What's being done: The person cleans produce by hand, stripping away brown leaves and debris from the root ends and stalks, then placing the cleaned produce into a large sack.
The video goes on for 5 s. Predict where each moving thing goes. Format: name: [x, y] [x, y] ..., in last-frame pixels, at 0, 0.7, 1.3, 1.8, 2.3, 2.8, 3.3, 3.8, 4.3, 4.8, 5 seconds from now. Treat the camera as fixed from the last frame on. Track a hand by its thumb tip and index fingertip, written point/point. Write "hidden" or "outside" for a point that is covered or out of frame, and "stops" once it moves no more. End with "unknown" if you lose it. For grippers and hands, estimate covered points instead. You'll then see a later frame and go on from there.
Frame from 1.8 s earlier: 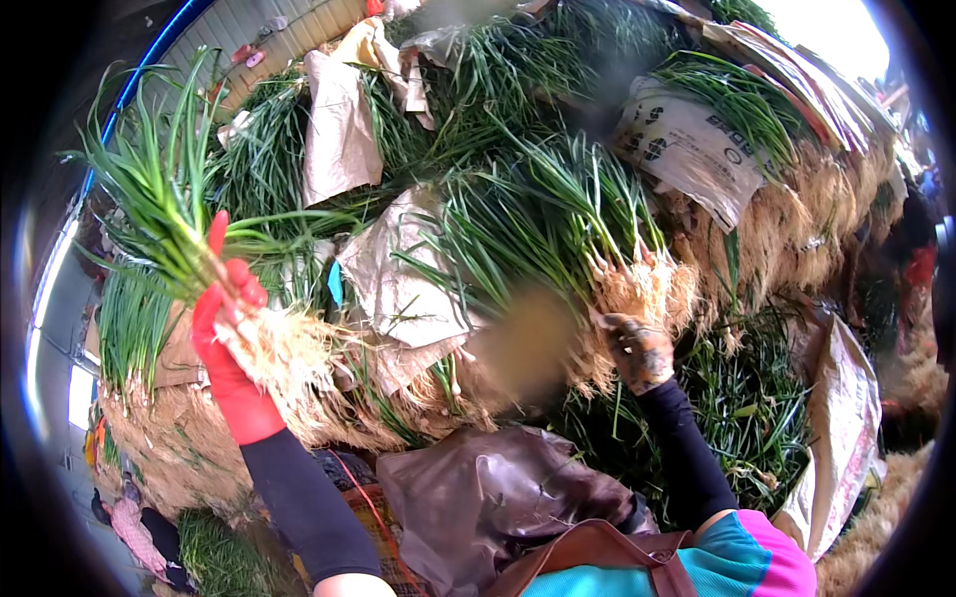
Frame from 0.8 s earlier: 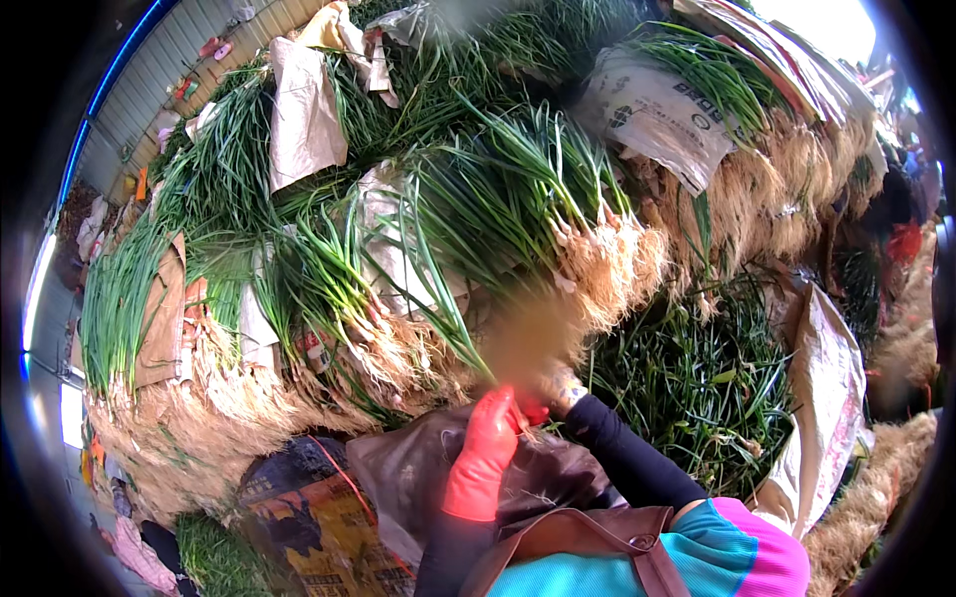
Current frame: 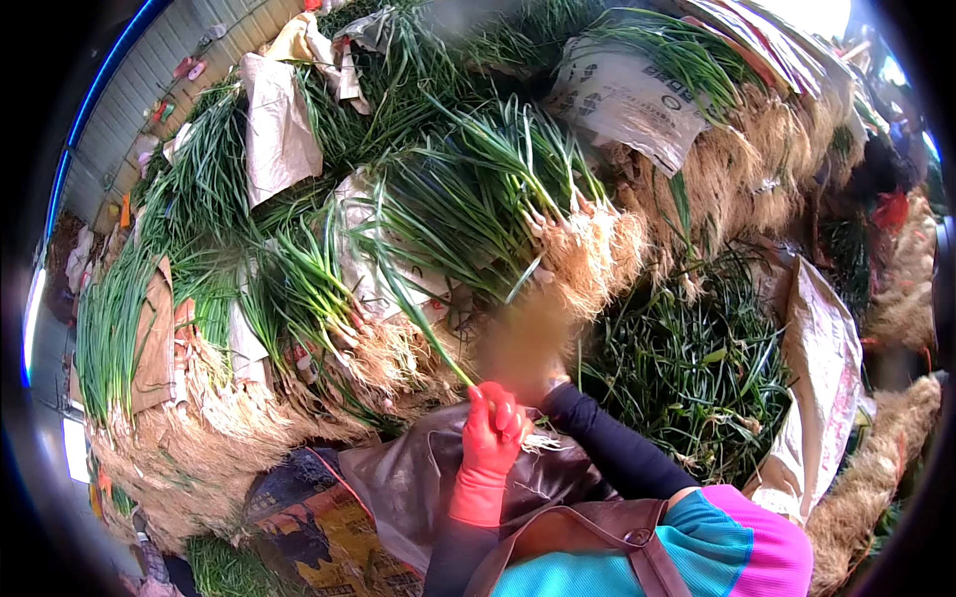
large bunch of green garlic stalks: [445, 358] [460, 315] [456, 330] [489, 284] [449, 288] [456, 310] [451, 328] [444, 377] [437, 390] [387, 357] [424, 344]
left hand: [470, 388]/[500, 394] [490, 335]/[505, 331] [489, 345]/[499, 340] [522, 305]/[537, 297] [478, 308]/[475, 265] [490, 331]/[505, 330] [493, 349]/[506, 349] [488, 421]/[508, 424] [492, 442]/[506, 451] [414, 379]/[420, 344] [466, 365]/[487, 338]
right hand: [500, 363]/[506, 357] [539, 288]/[548, 284] [503, 320]/[508, 316] [566, 253]/[573, 246] [539, 202]/[544, 201] [518, 286]/[514, 309] [545, 279]/[536, 282] [493, 252]/[492, 257] [458, 272]/[459, 262] [531, 233]/[545, 225] [541, 244]/[544, 231]

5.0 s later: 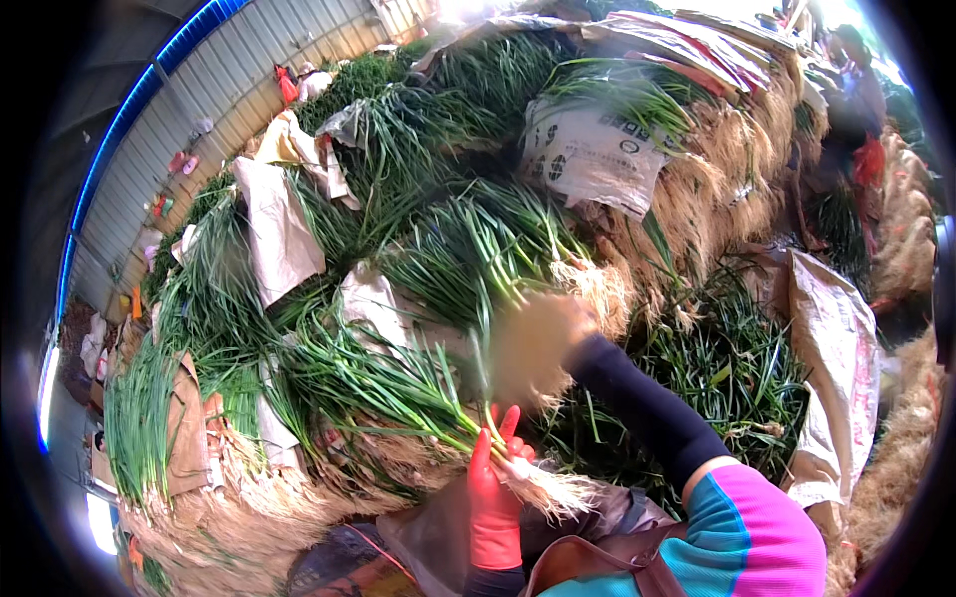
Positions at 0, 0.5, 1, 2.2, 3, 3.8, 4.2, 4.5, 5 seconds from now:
large bunch of green garlic stalks: [441, 421] [473, 434] [473, 451] [474, 453] [487, 459] [482, 478] [454, 427] [472, 422] [471, 413]
left hand: [479, 434]/[495, 408] [518, 443]/[533, 439] [521, 474]/[534, 465] [516, 476]/[532, 469] [534, 482]/[552, 480] [516, 517]/[535, 517] [483, 434]/[504, 410] [509, 428]/[525, 426] [495, 433]/[513, 411]
right hand: [533, 317]/[534, 304] [530, 408]/[523, 417] [522, 395]/[525, 377] [512, 427]/[509, 425] [556, 317]/[550, 316] [566, 341]/[571, 339] [544, 329]/[555, 332] [553, 406]/[557, 401] [555, 385]/[570, 378]

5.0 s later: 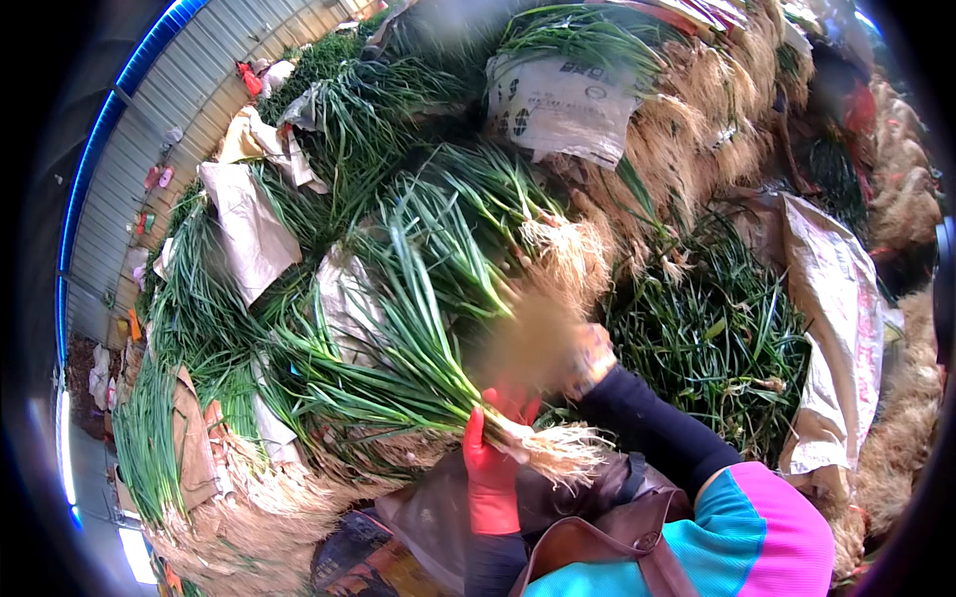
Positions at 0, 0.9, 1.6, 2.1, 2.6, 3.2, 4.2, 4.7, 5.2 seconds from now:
left hand: [473, 410]/[489, 385] [484, 432]/[499, 425] [482, 435]/[494, 426] [477, 431]/[487, 414] [473, 426]/[480, 396] [485, 433]/[500, 412] [473, 415]/[486, 384] [486, 409]/[506, 392] [488, 409]/[507, 391]
right hand: [532, 354]/[548, 344] [482, 374]/[475, 383] [507, 340]/[500, 349] [530, 393]/[535, 383] [525, 355]/[535, 350] [503, 359]/[493, 368] [523, 329]/[531, 332] [524, 393]/[531, 380] [514, 350]/[512, 353]

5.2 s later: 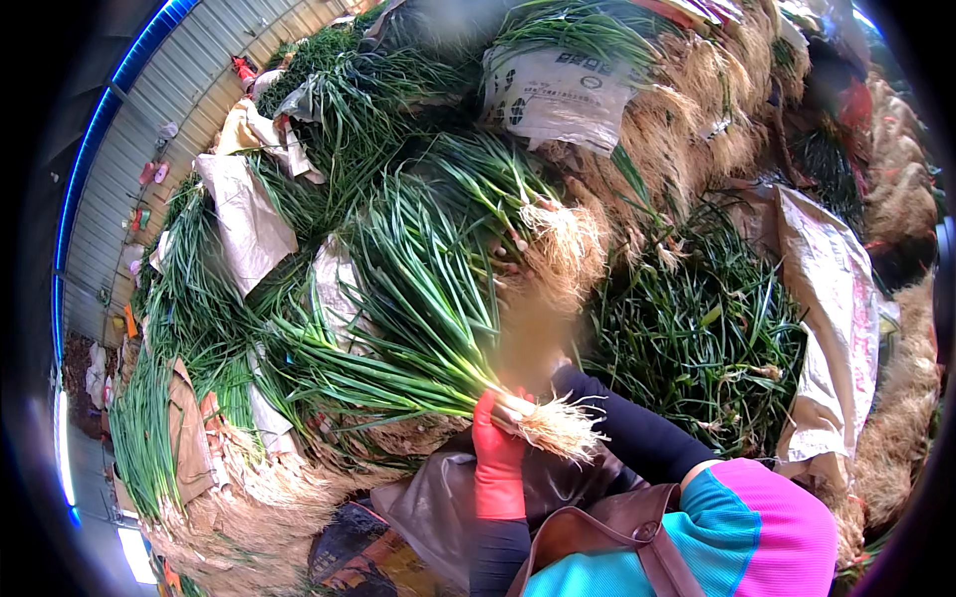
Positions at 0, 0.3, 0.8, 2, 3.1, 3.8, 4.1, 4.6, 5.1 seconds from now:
large bunch of green garlic stalks: [451, 373] [448, 374] [450, 378] [447, 438] [416, 476] [432, 349] [455, 350] [445, 359] [425, 359]
left hand: [484, 394]/[503, 376] [486, 394]/[503, 378] [496, 395]/[510, 381] [516, 488]/[512, 468] [455, 530]/[467, 487] [475, 372]/[477, 341] [493, 373]/[490, 346] [477, 387]/[485, 356] [460, 403]/[456, 353]
right hand: [510, 336]/[507, 339] [495, 338]/[494, 340] [508, 362]/[514, 349] [442, 225]/[449, 239] [474, 181]/[477, 185] [513, 304]/[525, 300] [498, 332]/[504, 332] [508, 358]/[509, 347] [514, 254]/[526, 253]

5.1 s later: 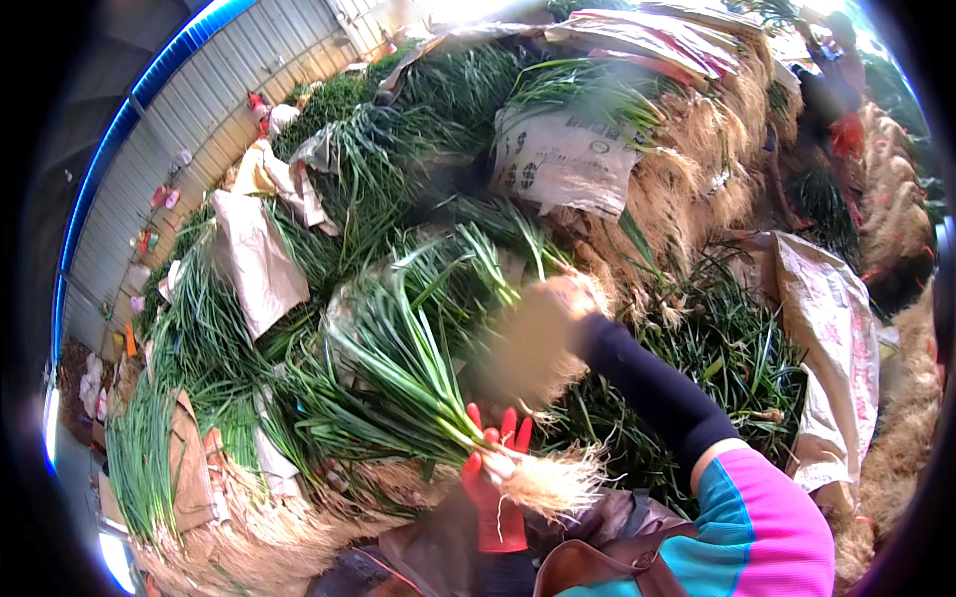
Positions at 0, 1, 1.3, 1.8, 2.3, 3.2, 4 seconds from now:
large bunch of green garlic stalks: [445, 415] [466, 437] [456, 442] [474, 432] [482, 428] [475, 427] [469, 440]
left hand: [478, 457]/[474, 410] [485, 478]/[490, 438] [479, 477]/[490, 429] [494, 466]/[506, 426] [503, 466]/[514, 429] [506, 470]/[515, 437] [492, 485]/[505, 446]
right hand: [529, 317]/[541, 316] [507, 423]/[498, 417] [559, 371]/[563, 366] [547, 440]/[552, 432] [549, 368]/[552, 367] [508, 383]/[500, 386] [502, 372]/[509, 365]

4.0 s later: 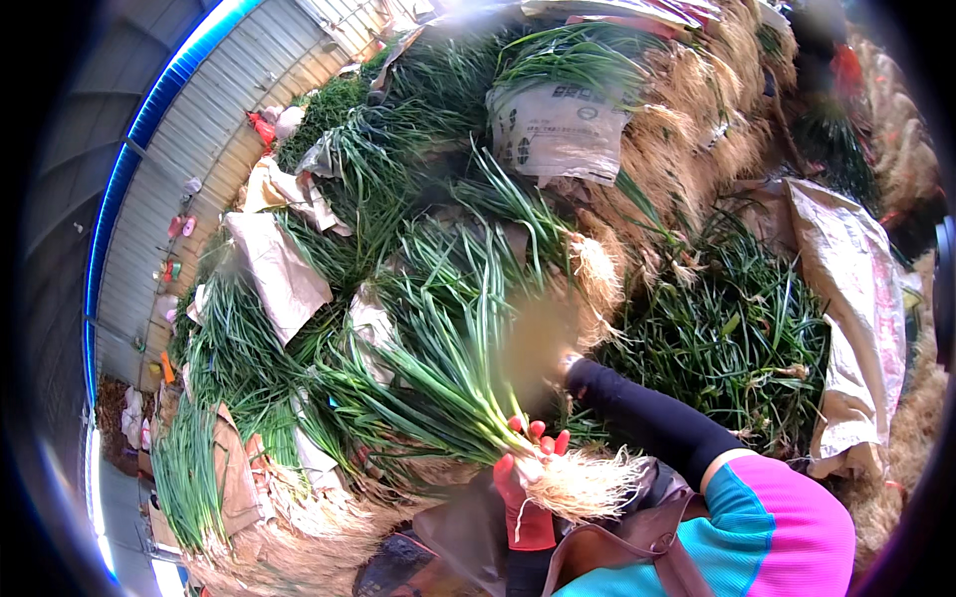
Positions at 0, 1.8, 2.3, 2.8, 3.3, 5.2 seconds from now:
large bunch of green garlic stalks: [481, 418] [515, 360] [492, 367] [485, 367] [474, 383] outside
left hand: [505, 460]/[517, 421] [568, 369]/[581, 340] [582, 371]/[573, 346] [552, 366]/[553, 347] [542, 363]/[565, 345] outside
right hand: [513, 348]/[521, 341] [613, 350]/[604, 322] [624, 332]/[600, 315] [617, 353]/[592, 352] [594, 379]/[572, 373] [674, 311]/[686, 308]

